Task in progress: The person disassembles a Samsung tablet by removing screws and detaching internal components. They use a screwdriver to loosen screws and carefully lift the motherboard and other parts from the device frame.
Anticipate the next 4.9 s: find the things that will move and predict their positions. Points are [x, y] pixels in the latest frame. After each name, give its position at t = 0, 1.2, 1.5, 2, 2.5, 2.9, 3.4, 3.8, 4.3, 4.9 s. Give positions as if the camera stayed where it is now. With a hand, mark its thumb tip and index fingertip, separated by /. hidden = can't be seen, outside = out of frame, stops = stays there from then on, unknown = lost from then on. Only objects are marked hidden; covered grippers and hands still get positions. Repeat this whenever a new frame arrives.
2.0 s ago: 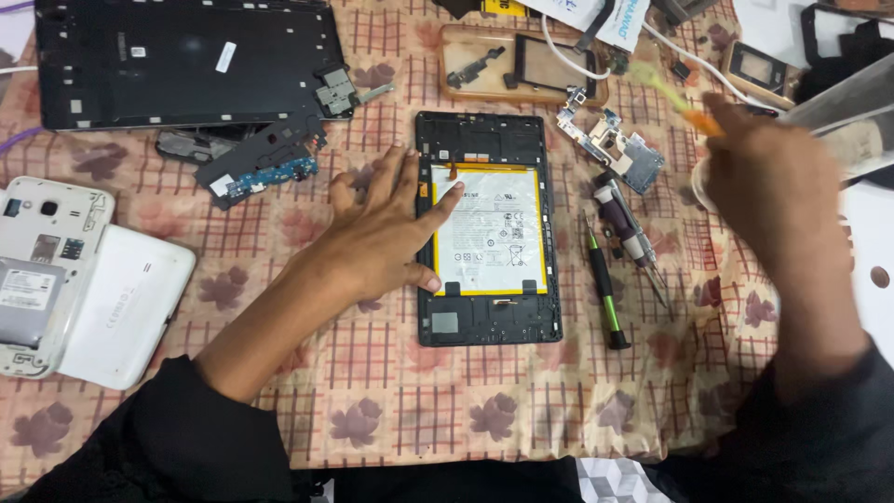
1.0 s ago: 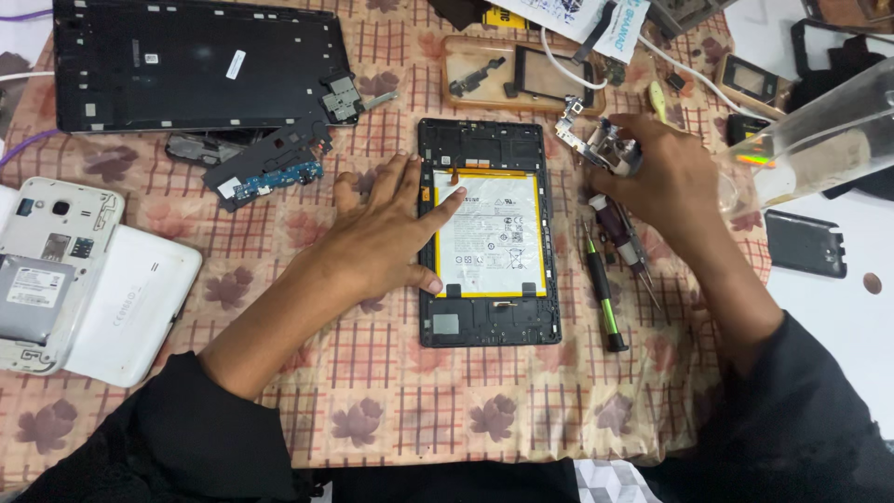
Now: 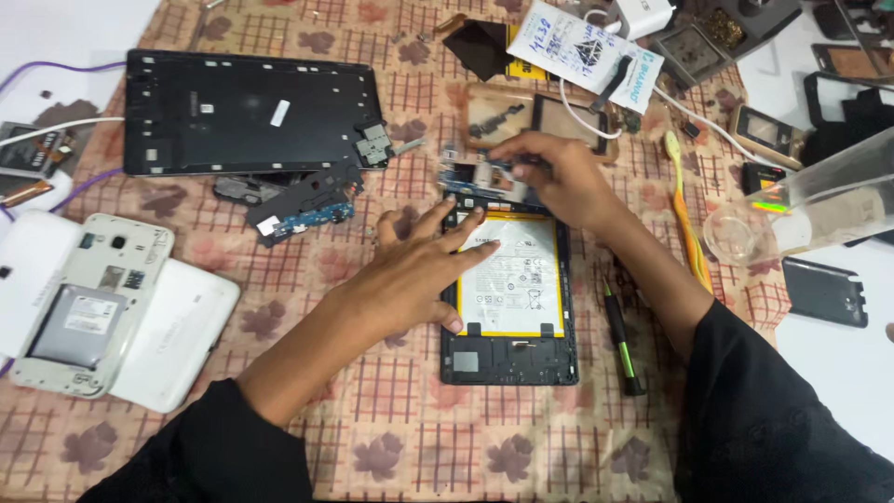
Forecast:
left hand: [455, 335]/[499, 243] [458, 336]/[500, 244] [456, 335]/[499, 243] [460, 339]/[488, 226] [457, 339]/[481, 217] stops
right hand: [517, 173]/[495, 155] [531, 198]/[507, 160] [534, 196]/[501, 136] [549, 179]/[493, 139] [540, 183]/[504, 138] [539, 171]/[522, 120] [535, 178]/[521, 133] [535, 176]/[520, 140] [535, 185]/[510, 147] [523, 190]/[507, 177]

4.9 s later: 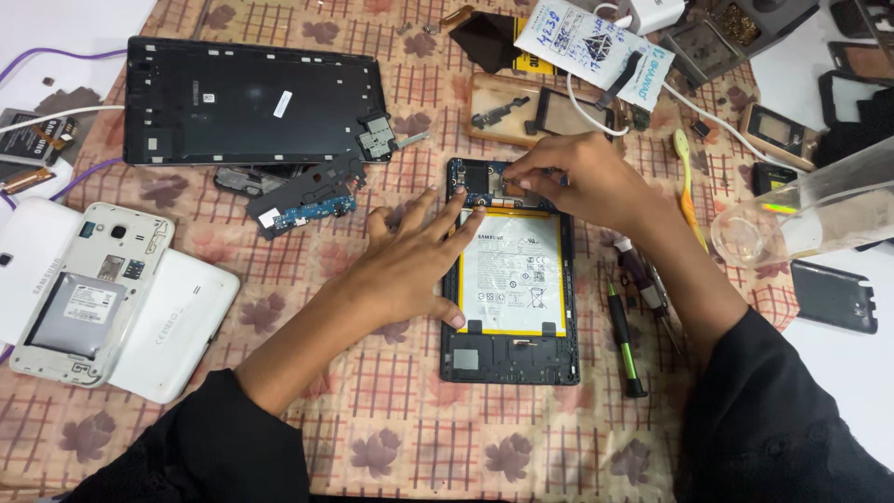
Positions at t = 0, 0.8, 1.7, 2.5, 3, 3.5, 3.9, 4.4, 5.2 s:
right hand: [525, 186]/[509, 172] [527, 164]/[516, 156] [531, 173]/[511, 167] [525, 181]/[501, 167] [523, 179]/[512, 167] [526, 180]/[513, 170] [533, 185]/[515, 179] [534, 176]/[514, 169] [530, 193]/[510, 174]

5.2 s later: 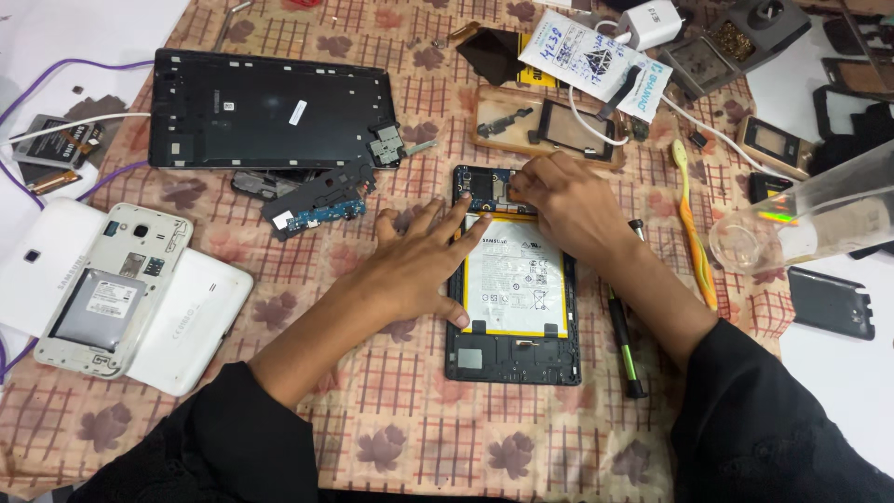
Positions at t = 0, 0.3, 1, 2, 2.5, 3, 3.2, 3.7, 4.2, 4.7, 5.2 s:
right hand: [536, 199]/[516, 180] [536, 205]/[521, 185] [549, 198]/[520, 179] [540, 207]/[523, 179] [549, 190]/[520, 178] [541, 225]/[517, 207] [538, 230]/[513, 207] [529, 230]/[512, 211] [522, 223]/[503, 210] [512, 215]/[508, 210] [523, 228]/[507, 215]

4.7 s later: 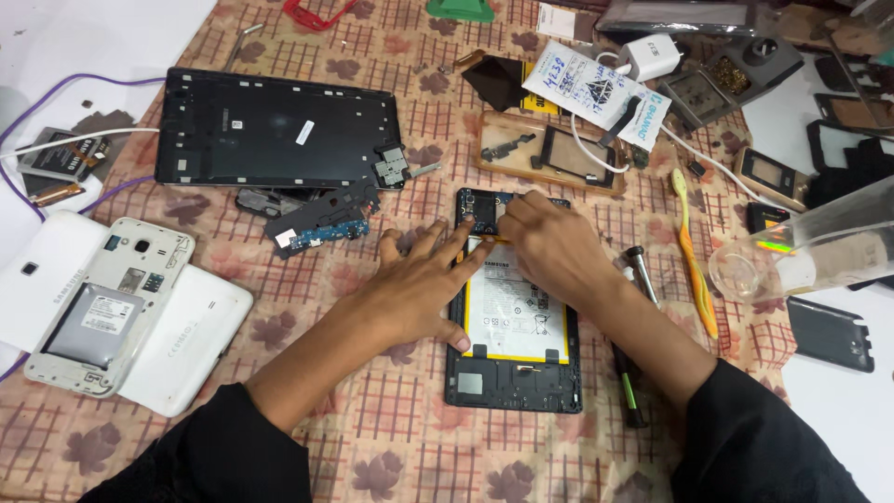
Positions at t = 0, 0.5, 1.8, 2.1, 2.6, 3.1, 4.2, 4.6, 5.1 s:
left hand: [461, 358]/[487, 244] [463, 356]/[487, 243] [463, 358]/[486, 239] [462, 357]/[486, 239] [462, 357]/[487, 240] [465, 358]/[489, 240] [469, 297]/[475, 226] [460, 280]/[462, 223] [461, 279]/[461, 222]
right hand: [516, 238]/[513, 233] [527, 251]/[511, 237] [530, 238]/[509, 227] [530, 236]/[507, 227] [519, 257]/[505, 232] [546, 243]/[510, 225] [540, 244]/[512, 231] [525, 250]/[494, 222] [516, 262]/[480, 233]

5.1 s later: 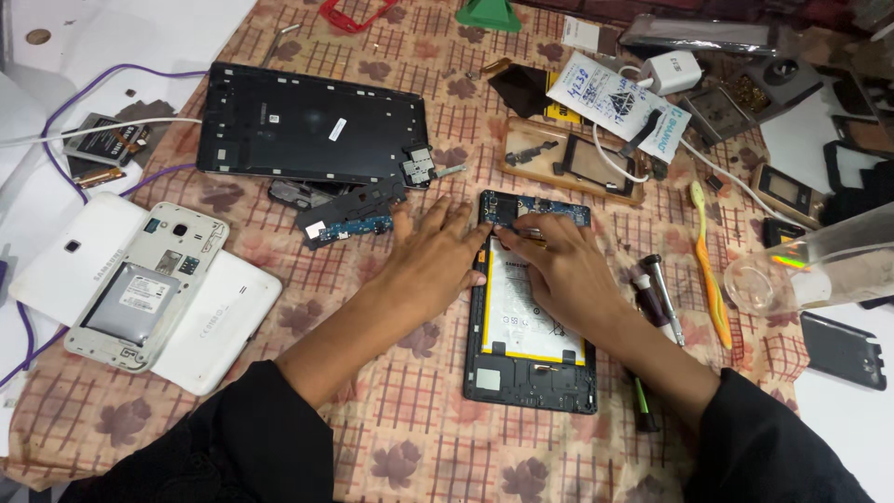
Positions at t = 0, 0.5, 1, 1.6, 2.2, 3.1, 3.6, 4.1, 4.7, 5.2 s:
left hand: [481, 281]/[483, 224] [479, 278]/[481, 224] [465, 252]/[483, 225] [459, 250]/[491, 224] [447, 248]/[490, 229] [436, 243]/[489, 216] [451, 248]/[485, 229] [451, 247]/[484, 232] [461, 244]/[488, 228] [469, 243]/[487, 231]

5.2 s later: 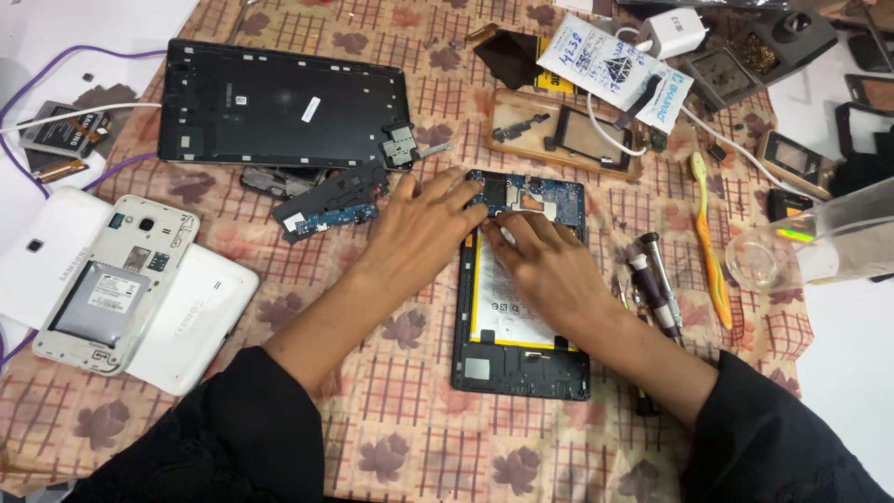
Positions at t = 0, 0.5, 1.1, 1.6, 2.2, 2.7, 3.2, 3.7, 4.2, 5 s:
left hand: [457, 223]/[476, 209] [438, 225]/[478, 207] [447, 226]/[473, 207] [455, 224]/[482, 197] [443, 222]/[474, 210] [443, 223]/[477, 212] [442, 224]/[475, 199] [449, 217]/[467, 199] [445, 232]/[468, 209] [453, 231]/[472, 215]
right hand: [520, 256]/[494, 225] [519, 259]/[491, 226] [530, 259]/[496, 227] [521, 260]/[493, 228] [530, 262]/[493, 224] [527, 264]/[491, 226] [499, 230]/[493, 209] [499, 234]/[493, 215] [494, 236]/[495, 221] [487, 248]/[503, 237]

